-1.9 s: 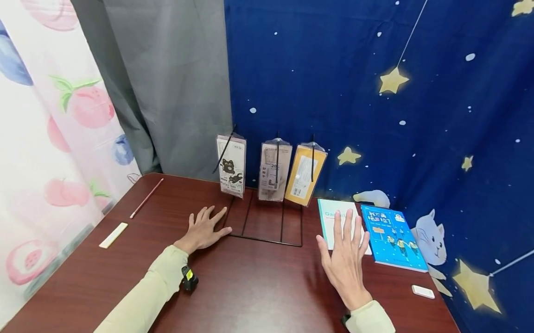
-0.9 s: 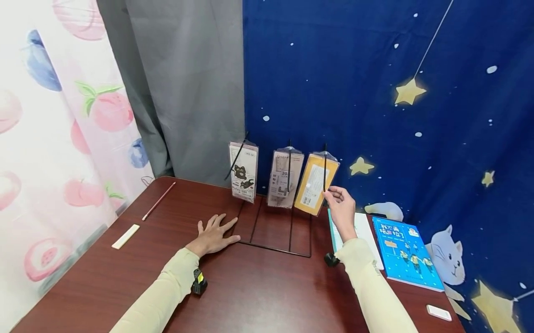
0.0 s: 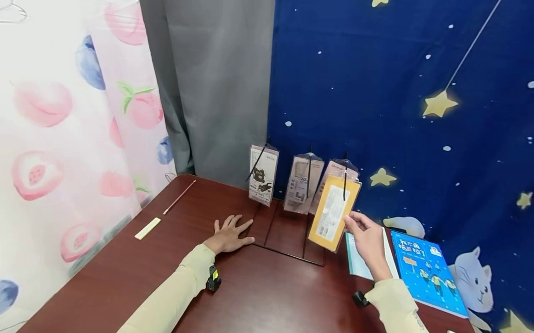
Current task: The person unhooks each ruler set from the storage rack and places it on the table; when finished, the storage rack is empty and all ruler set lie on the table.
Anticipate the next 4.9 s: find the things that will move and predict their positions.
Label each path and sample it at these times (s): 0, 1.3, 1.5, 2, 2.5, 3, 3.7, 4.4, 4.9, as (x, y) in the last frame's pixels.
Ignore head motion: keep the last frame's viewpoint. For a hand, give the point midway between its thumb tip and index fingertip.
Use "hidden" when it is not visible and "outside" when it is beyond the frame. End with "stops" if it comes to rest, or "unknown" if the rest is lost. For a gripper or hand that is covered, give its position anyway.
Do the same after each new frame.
yellow ruler set: (335, 213) outside outside outside (412, 318) stops
pink ruler set with label: (334, 174) (334, 174) (334, 174) (334, 174) (334, 174) (334, 174) (337, 189) (335, 194) (336, 203)
right hand: (342, 215) (417, 329) outside outside (407, 281) (351, 203) (341, 188) (341, 193) (341, 202)

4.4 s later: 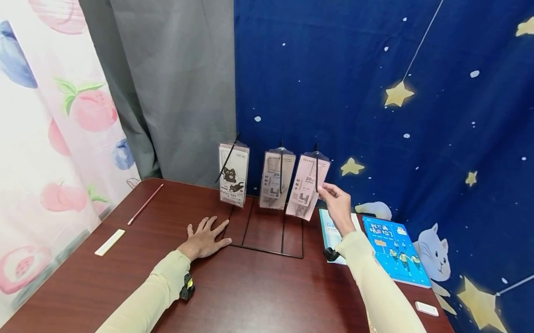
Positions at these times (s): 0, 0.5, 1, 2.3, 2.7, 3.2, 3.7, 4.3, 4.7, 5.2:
pink ruler set with label: (307, 187) (307, 196) (307, 211) (308, 240) (320, 278) (344, 306) (344, 313) (345, 315) (342, 311) (342, 311)
right hand: (314, 186) (315, 195) (315, 209) (318, 237) (331, 269) (354, 303) (355, 317) (357, 318) (347, 275) (302, 207)

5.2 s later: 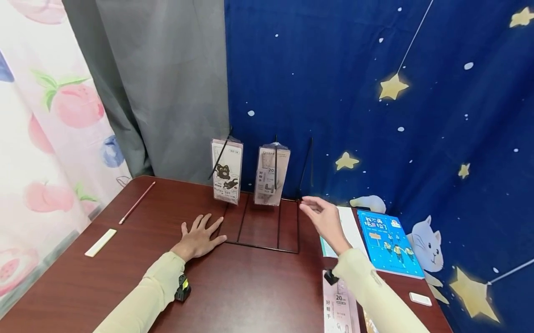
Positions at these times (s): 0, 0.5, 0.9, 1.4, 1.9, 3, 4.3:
beige ruler set with label: (272, 175) (272, 175) (271, 175) (270, 178) (270, 185) (269, 216) (300, 276)
right hand: (297, 203) (283, 180) (277, 178) (275, 180) (276, 186) (277, 216) (312, 272)

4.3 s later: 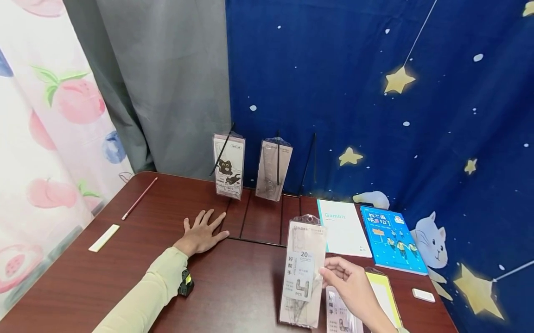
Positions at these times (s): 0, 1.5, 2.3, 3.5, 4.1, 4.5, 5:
beige ruler set with label: (303, 273) (304, 296) stops
plain beige ruler set: (274, 169) (274, 169) (274, 169) (276, 170) (274, 176) (273, 181) (272, 189)
right hand: (314, 269) (315, 297) (299, 220) (280, 171) (280, 176) (280, 180) (281, 187)

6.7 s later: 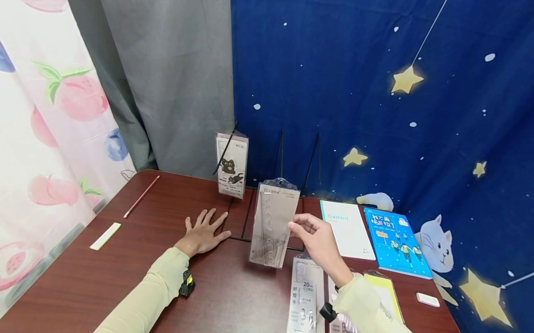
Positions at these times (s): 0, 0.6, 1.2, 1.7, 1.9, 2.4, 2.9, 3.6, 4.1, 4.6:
plain beige ruler set: (274, 225) (277, 248) (270, 278) (266, 290) (266, 292) stops
right hand: (285, 225) (288, 246) (282, 269) (277, 282) (276, 280) (279, 280) (288, 266) (293, 234) stops

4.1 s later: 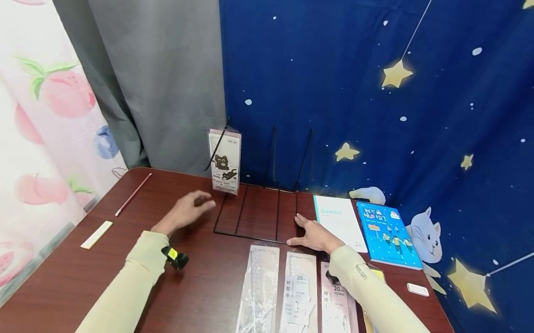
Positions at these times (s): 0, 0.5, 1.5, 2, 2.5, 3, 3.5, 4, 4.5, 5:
black cat ruler set: (224, 161) (224, 162) (223, 174) (219, 189) (216, 202) (211, 212) (209, 220) (212, 251) (213, 282) (213, 286)
left hand: (208, 199) (205, 167) (206, 178) (201, 193) (197, 207) (191, 218) (189, 225) (192, 250) (198, 275) (198, 283)

